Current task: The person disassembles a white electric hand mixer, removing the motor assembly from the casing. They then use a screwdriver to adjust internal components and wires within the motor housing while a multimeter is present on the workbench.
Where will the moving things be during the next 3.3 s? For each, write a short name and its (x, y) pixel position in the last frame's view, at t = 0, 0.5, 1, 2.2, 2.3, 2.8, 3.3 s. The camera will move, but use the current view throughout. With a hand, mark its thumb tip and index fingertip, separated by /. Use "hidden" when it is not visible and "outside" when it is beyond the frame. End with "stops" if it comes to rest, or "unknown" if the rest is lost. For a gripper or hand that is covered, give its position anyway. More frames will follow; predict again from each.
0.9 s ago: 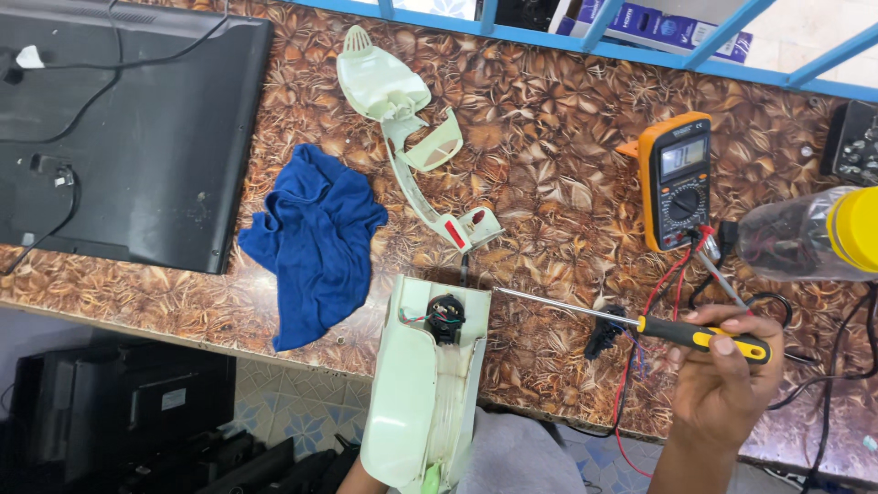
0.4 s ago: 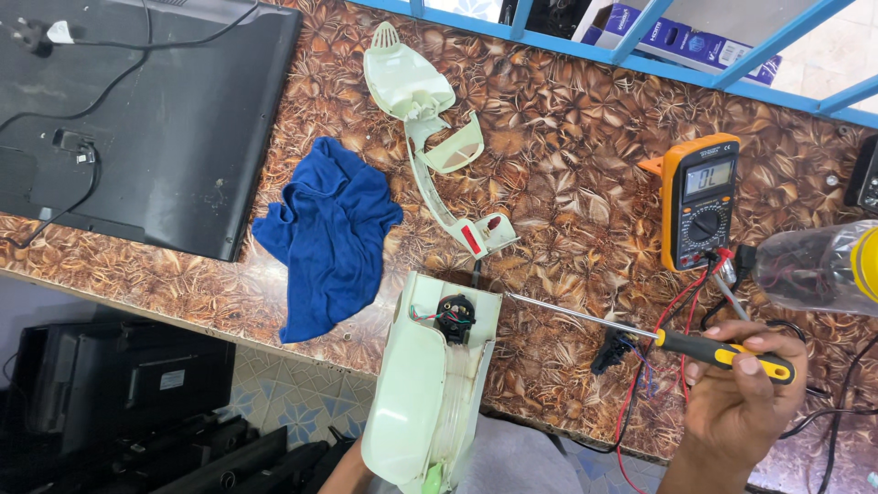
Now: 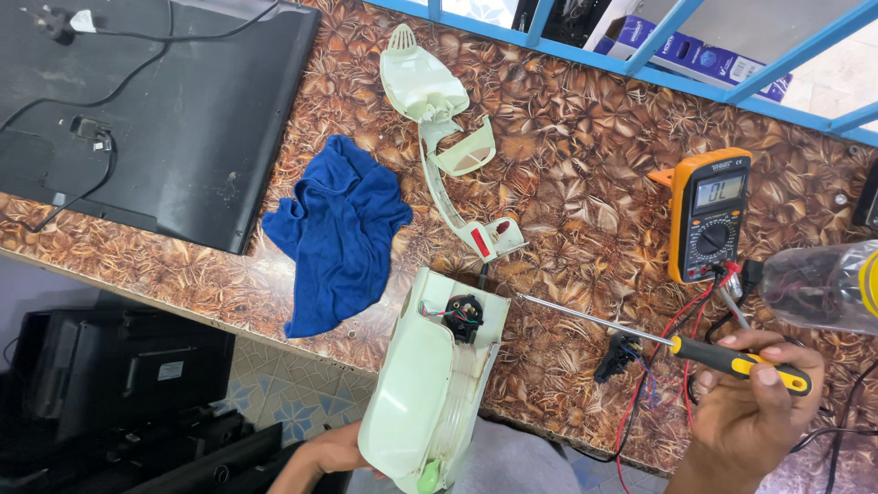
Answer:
yellow and black screwdriver: (676, 344) (670, 361) (662, 381) (674, 385) (673, 369) (557, 292) (491, 288)
right hand: (762, 371)/(772, 359) (761, 387)/(765, 373) (757, 407)/(758, 389) (768, 421)/(775, 398) (762, 404)/(766, 383) (609, 331)/(608, 309) (543, 329)/(536, 302)

